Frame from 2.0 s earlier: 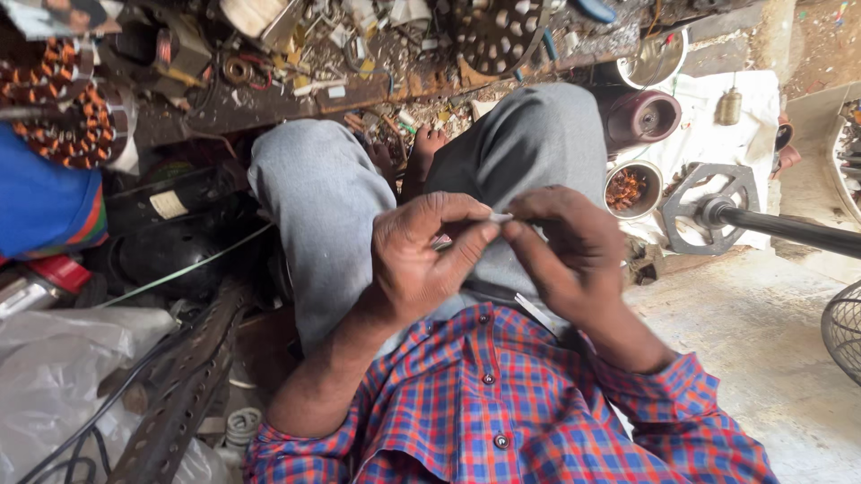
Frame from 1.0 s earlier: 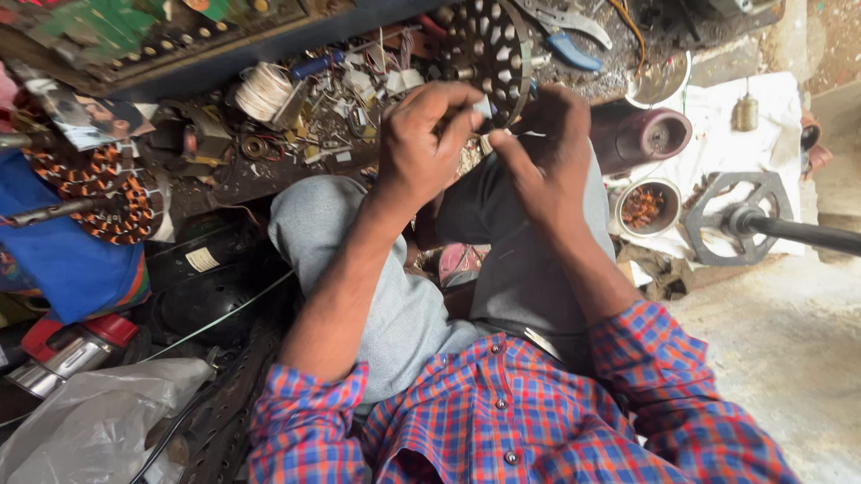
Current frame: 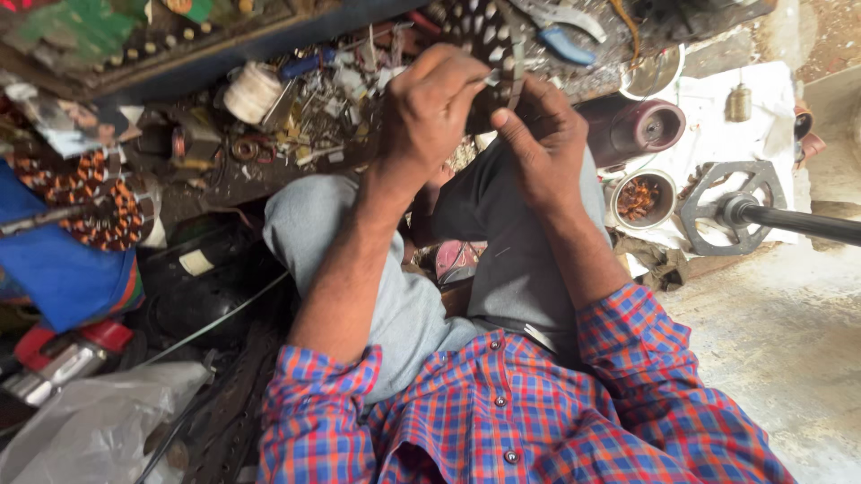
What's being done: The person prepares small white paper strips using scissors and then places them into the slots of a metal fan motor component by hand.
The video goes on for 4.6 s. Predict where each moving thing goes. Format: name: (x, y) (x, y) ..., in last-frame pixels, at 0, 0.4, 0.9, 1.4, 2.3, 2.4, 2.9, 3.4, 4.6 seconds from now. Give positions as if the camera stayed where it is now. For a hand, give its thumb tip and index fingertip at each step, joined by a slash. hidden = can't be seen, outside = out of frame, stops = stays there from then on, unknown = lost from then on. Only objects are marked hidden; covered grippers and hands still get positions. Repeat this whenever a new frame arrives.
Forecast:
slotted metal fan stator: (484, 47) (483, 57) (476, 50) (483, 63) (484, 68) (488, 68) (488, 70) (489, 67) (494, 73)
left hand: (478, 76)/(481, 67) (474, 97)/(493, 75) (464, 106)/(485, 67) (375, 76)/(373, 64) (314, 64)/(319, 65) (309, 65)/(317, 74) (347, 84)/(343, 58) (354, 78)/(361, 72) (364, 75)/(356, 62)
right hand: (496, 115)/(509, 77) (497, 116)/(515, 83) (494, 116)/(516, 72) (503, 114)/(530, 64) (513, 104)/(523, 75) (516, 102)/(524, 74) stops

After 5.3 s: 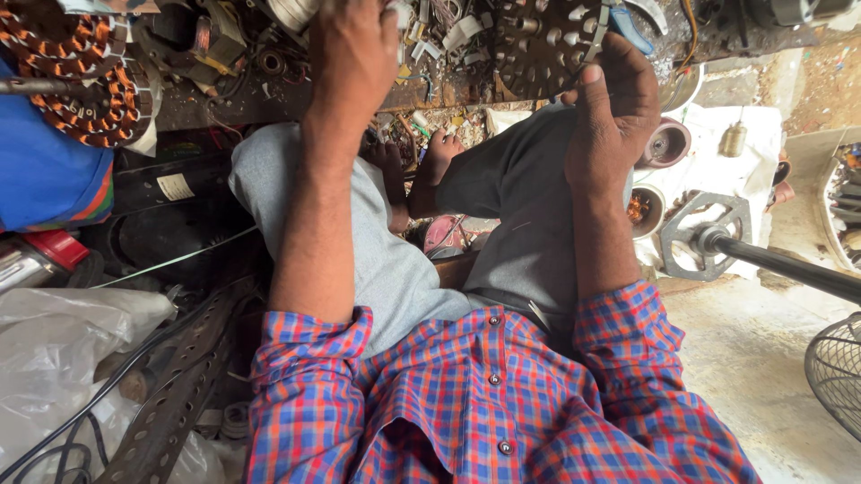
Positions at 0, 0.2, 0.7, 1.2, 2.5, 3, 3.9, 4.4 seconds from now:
small white paper strip: (400, 13) (371, 18) (419, 22) (447, 58) (481, 332) (480, 322) (478, 306) (484, 282)
gray-handled scissors: (540, 316) (540, 316) (540, 316) (540, 316) (540, 316) (556, 314) (512, 308) (504, 297)
slotted metal fan stator: (550, 38) (545, 33) (542, 4) stops
left hand: (386, 6)/outside (357, 15)/(352, 2) (403, 15)/(411, 2) (376, 11)/outside (478, 340)/(477, 341) (429, 332)/(427, 324) (476, 304)/(465, 273) (483, 280)/(456, 244)
right hand: (593, 69)/(611, 38) (594, 82)/(640, 45) (455, 74)/(470, 42) (463, 62)/(465, 51) (486, 326)/(494, 320) (555, 366)/(558, 354) (510, 413)/(487, 335) (494, 390)/(485, 316)

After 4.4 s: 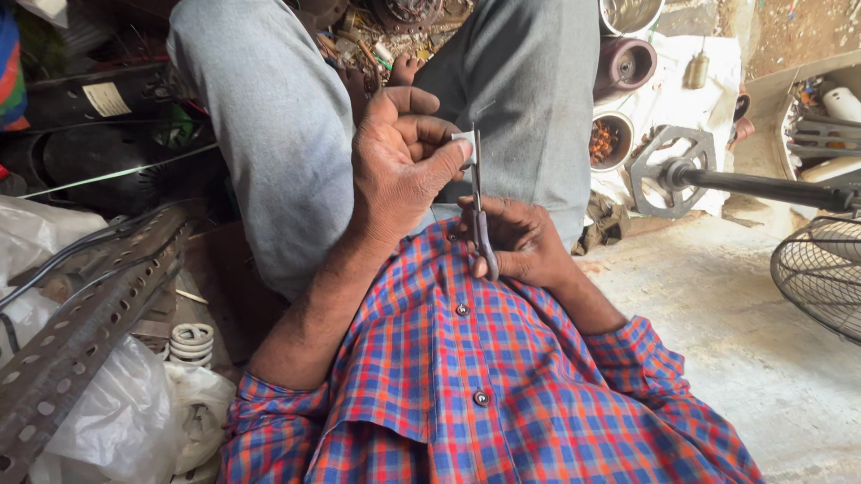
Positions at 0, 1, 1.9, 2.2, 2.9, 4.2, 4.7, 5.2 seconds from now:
small white paper strip: (464, 145) (461, 163) (446, 171) (453, 161) (522, 173) (510, 182) (508, 193) (492, 195)
gray-handled scissors: (480, 218) (484, 217) (531, 203) (531, 256) hidden hidden hidden hidden
left hand: (463, 141)/(433, 103) (462, 163)/(425, 100) (448, 170)/(432, 133) (457, 163)/(442, 126) (521, 174)/(518, 166) (502, 185)/(500, 180) (515, 203)/(509, 194) (482, 195)/(485, 191)
right hand: (479, 276)/(465, 204) (476, 271)/(464, 202) (512, 236)/(529, 166) (550, 299)/(536, 280) (528, 178)/(527, 166) (528, 183)/(517, 188) (522, 192)/(524, 189) (512, 196)/(503, 191)

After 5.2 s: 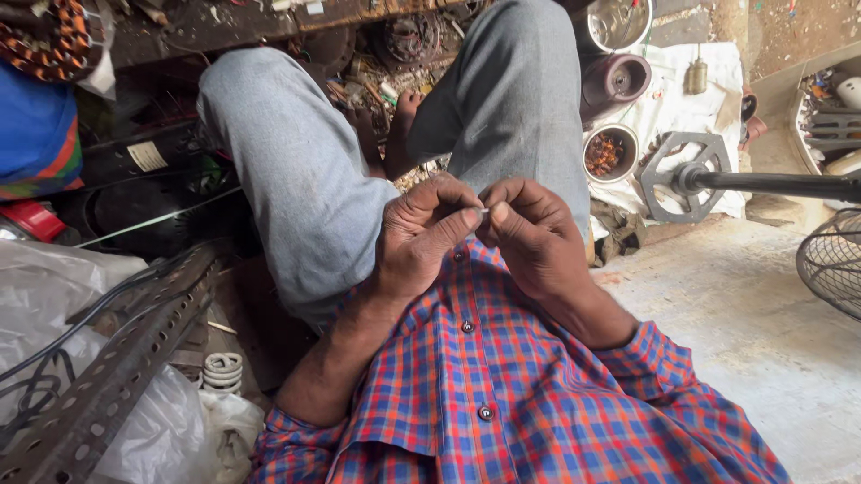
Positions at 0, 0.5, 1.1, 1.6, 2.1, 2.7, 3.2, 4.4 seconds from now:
small white paper strip: (483, 211) (485, 240) hidden hidden hidden (470, 147) (483, 61) outside
left hand: (473, 212)/(476, 208) (465, 237)/(474, 232) outside/(561, 465) outside/(561, 470) outside/(558, 461) (462, 153)/(461, 144) (475, 75)/(483, 58) outside
right hand: (502, 211)/(494, 207) (507, 237)/(496, 232) outside/(611, 477) outside (603, 452)/(600, 437) (485, 151)/(486, 144) (495, 74)/(497, 57) outside

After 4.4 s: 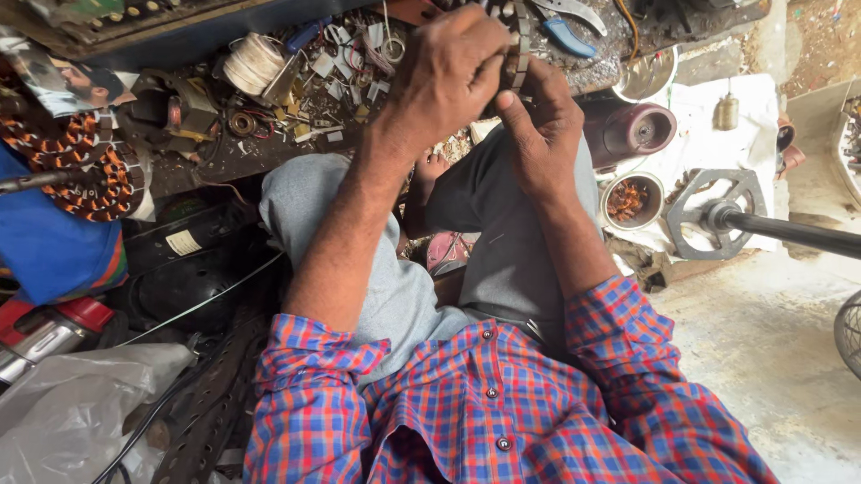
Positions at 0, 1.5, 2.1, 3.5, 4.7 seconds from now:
slotted metal fan stator: (500, 34) (482, 35) (481, 54) (463, 56) (463, 56)
left hand: (496, 46)/(497, 45) (479, 81)/(505, 51) (489, 92)/(502, 63) (350, 72)/(346, 28) (346, 62)/(342, 59)
right hand: (502, 98)/(514, 59) (507, 100)/(519, 51) (509, 100)/(521, 54) (424, 220)/(422, 205) (435, 176)/(438, 125)

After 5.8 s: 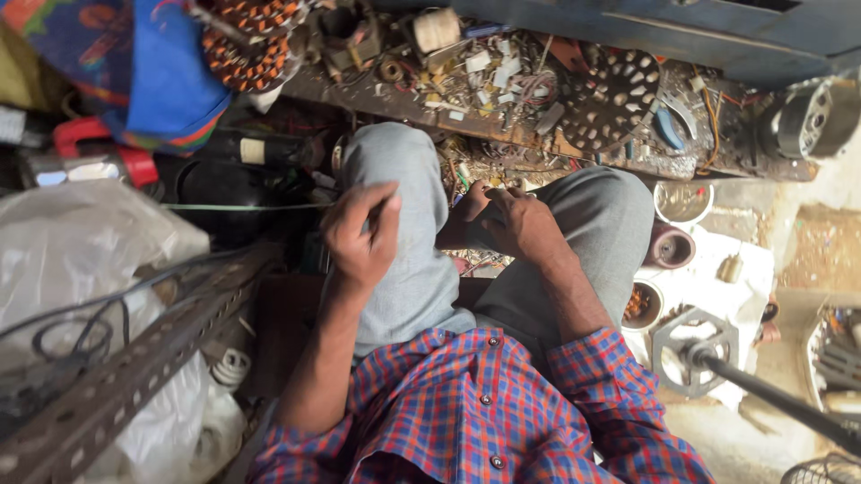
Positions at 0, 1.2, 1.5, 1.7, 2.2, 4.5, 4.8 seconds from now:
small white paper strip: hidden hidden hidden hidden hidden outside (575, 222)
left hand: (395, 195)/(390, 187) (91, 434)/(85, 421) (163, 350)/(141, 345) (156, 339)/(146, 337) (129, 347)/(106, 334) outside (583, 220)/(585, 211)
right hand: (484, 227)/(492, 196) (470, 229)/(473, 200) (476, 231)/(477, 204) (474, 243)/(464, 216) (481, 235)/(472, 211) (525, 220)/(523, 207) (578, 231)/(574, 220)

